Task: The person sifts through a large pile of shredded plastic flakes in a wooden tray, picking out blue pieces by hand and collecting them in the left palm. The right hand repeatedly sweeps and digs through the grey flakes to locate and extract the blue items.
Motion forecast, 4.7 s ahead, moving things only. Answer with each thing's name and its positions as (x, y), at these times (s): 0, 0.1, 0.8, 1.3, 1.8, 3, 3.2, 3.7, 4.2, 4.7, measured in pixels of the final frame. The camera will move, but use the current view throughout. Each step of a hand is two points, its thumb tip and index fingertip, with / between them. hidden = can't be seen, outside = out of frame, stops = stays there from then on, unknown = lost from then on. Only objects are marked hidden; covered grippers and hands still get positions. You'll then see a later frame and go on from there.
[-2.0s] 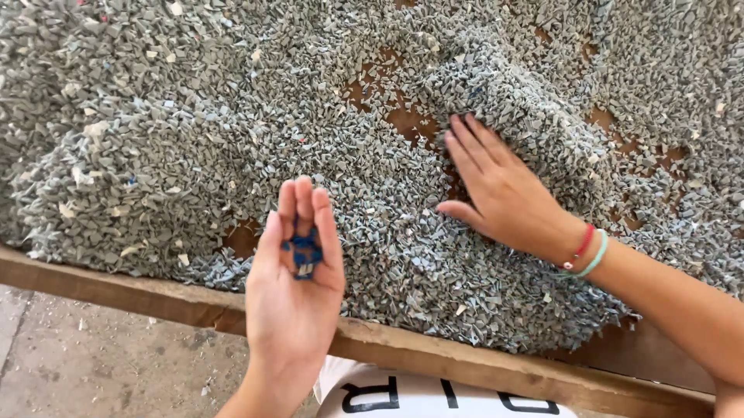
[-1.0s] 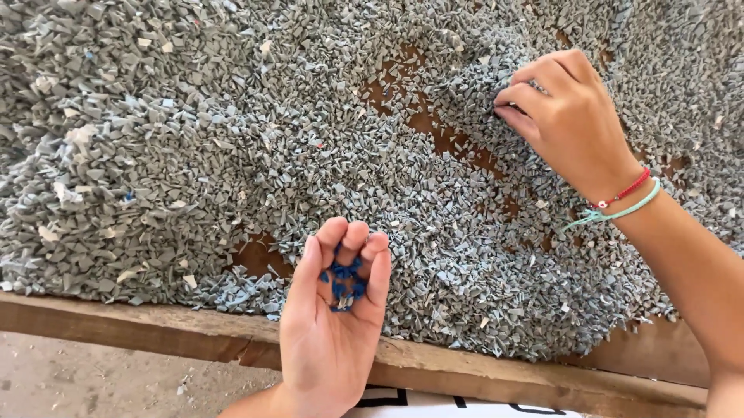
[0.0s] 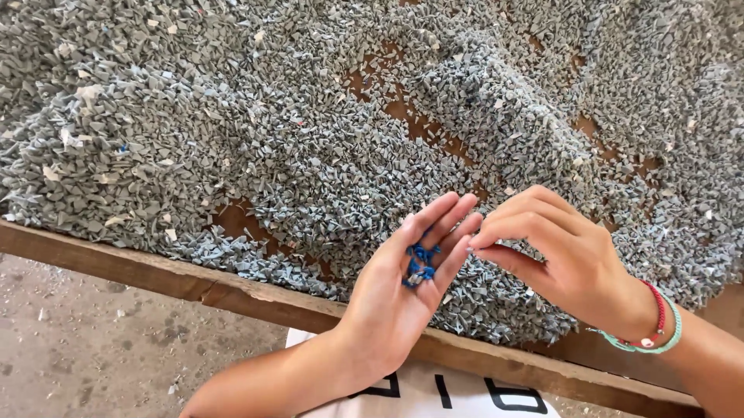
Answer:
handful of blue plastic pieces: (420, 265) (421, 265) (292, 209) (304, 211) (325, 222) (280, 236) (283, 240) (283, 229) (294, 222) (396, 255)
left hand: (417, 215)/(455, 198) (417, 215)/(459, 198) (265, 170)/(298, 140) (281, 171)/(324, 148) (306, 176)/(349, 153) (249, 202)/(274, 183) (254, 205)/(277, 189) (253, 197)/(275, 184) (267, 183)/(299, 158) (400, 206)/(441, 193)
right hand: (479, 254)/(478, 242) (476, 253)/(475, 243) (490, 185)/(437, 176) (461, 94)/(468, 81) (503, 107)/(500, 129) (387, 223)/(390, 122) (396, 165)/(406, 90) (443, 107)/(444, 97) (448, 102)/(456, 105) (398, 263)/(431, 242)

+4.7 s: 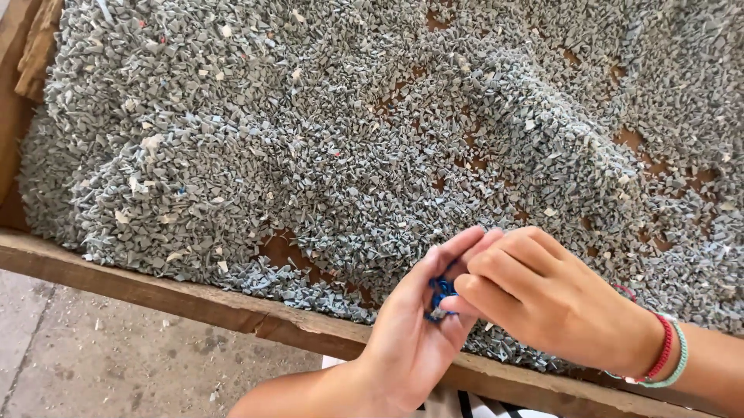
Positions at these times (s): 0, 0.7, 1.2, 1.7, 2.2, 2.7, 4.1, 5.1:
handful of blue plastic pieces: (439, 296) (336, 262) (351, 270) (408, 286) (298, 257) (294, 254) (286, 262) (282, 253)
left hand: (442, 248)/(483, 231) (307, 225)/(335, 194) (322, 233)/(357, 200) (395, 242)/(421, 224) (271, 224)/(278, 193) (264, 220)/(269, 197) (253, 229)/(259, 222) (248, 223)/(253, 213)
right hand: (445, 311)/(477, 289) (391, 107)/(392, 97) (444, 120)/(442, 140) (446, 261)/(429, 239) (381, 107)/(419, 40) (430, 262)/(389, 191) (458, 72)/(477, 73) (469, 80)/(467, 75)

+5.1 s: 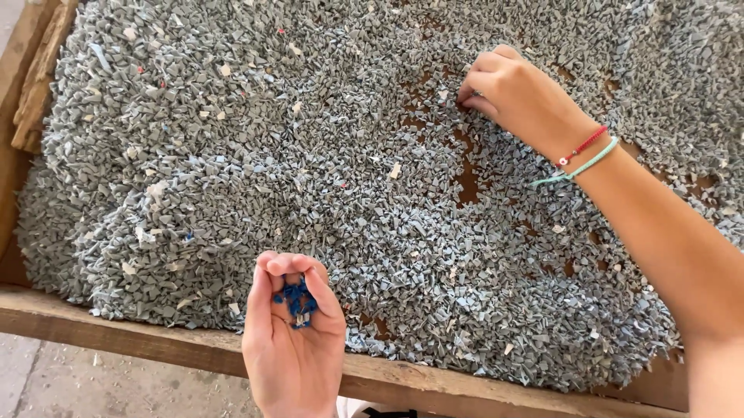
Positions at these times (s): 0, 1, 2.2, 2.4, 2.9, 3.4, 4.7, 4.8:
handful of blue plastic pieces: (296, 302) (296, 326) (277, 318) (275, 304) (276, 294) (271, 294) stops
left hand: (260, 273)/(265, 263) (255, 303)/(262, 291) (243, 282)/(242, 261) (245, 269)/(241, 252) (245, 260)/(245, 249) (237, 260)/(233, 252) (241, 266)/(224, 262) (240, 265)/(224, 263)
right hand: (467, 107)/(464, 102) (468, 103)/(472, 96) (410, 76)/(469, 28) (358, 89)/(398, 32) (406, 271)/(386, 182) (411, 246)/(418, 160) (433, 273)/(440, 181) (441, 237)/(455, 162)

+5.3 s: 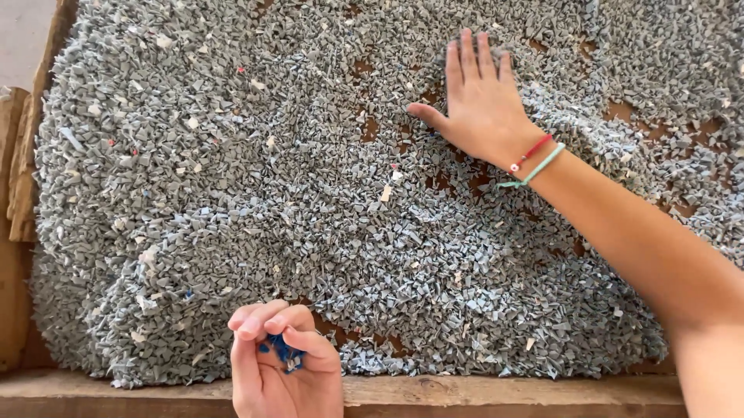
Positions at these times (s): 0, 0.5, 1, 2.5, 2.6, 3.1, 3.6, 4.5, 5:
handful of blue plastic pieces: (284, 351) (282, 351) (285, 353) (285, 361) (285, 360) (285, 362) (305, 372) (439, 355) (361, 337)
left hand: (250, 324)/(235, 325) (246, 326)/(232, 325) (250, 327)/(236, 324) (245, 339)/(228, 336) (246, 337)/(228, 334) (244, 335)/(229, 335) (261, 338)/(262, 334) (408, 312)/(432, 285) (323, 307)/(337, 284)
right hand: (406, 109)/(451, 41) (386, 266)/(360, 180) (447, 220)/(432, 157) (491, 127)/(493, 122) (496, 114)/(496, 120) (496, 117)/(490, 114) (538, 106)/(566, 101) (540, 309)/(516, 263) (453, 225)/(430, 159)

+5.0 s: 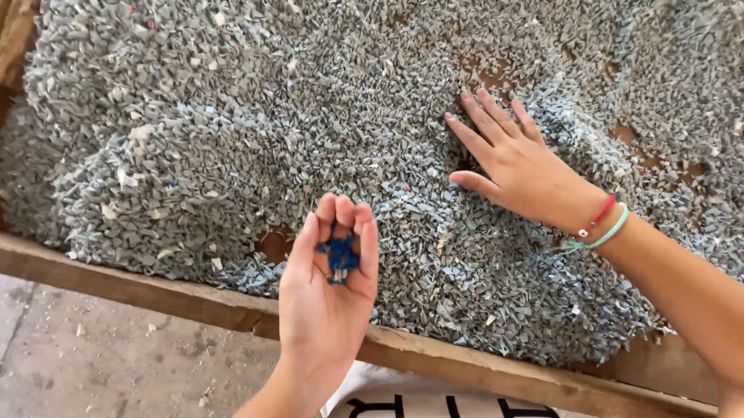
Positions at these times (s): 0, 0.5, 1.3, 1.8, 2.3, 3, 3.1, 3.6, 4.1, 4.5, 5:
handful of blue plastic pieces: (339, 258) (340, 265) (325, 261) (327, 258) (337, 250) (422, 275) (422, 278) (412, 274) (483, 302) (450, 278) (360, 251)
left hand: (309, 221)/(330, 201) (312, 227)/(328, 224) (291, 226)/(305, 220) (292, 223)/(307, 213) (308, 211)/(325, 204) (402, 230)/(420, 235) (402, 231)/(421, 236) (390, 229)/(412, 235) (476, 255)/(513, 234) (438, 233)/(461, 214) (330, 215)/(342, 194)
right hand: (451, 181)/(445, 116) (505, 137)/(513, 131) (464, 89)/(457, 83) (453, 83)/(460, 81) (485, 57)/(485, 76) (491, 123)/(475, 119) (477, 117)/(471, 107) (457, 112)/(456, 101) (537, 314)/(545, 318) (534, 229)/(542, 169) (474, 266)/(462, 167)

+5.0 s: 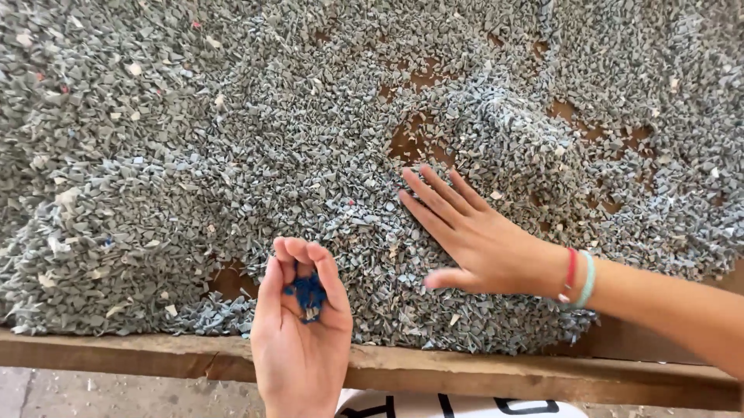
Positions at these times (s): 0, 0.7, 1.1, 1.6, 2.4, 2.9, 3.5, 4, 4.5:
left hand: (272, 264)/(280, 241) (272, 274)/(282, 269) (277, 274)/(288, 269) (278, 273)/(286, 276) (276, 275)/(279, 279) (275, 275)/(280, 281) (279, 276)/(284, 276) (275, 274)/(281, 275) (279, 269)/(289, 262)
right hand: (424, 293)/(399, 193) (500, 237)/(497, 230) (435, 244)/(428, 163) (522, 334)/(465, 241) (405, 191)/(413, 114) (451, 226)/(451, 141) (421, 135)/(415, 119) (411, 146)/(412, 139) (432, 139)/(436, 146)

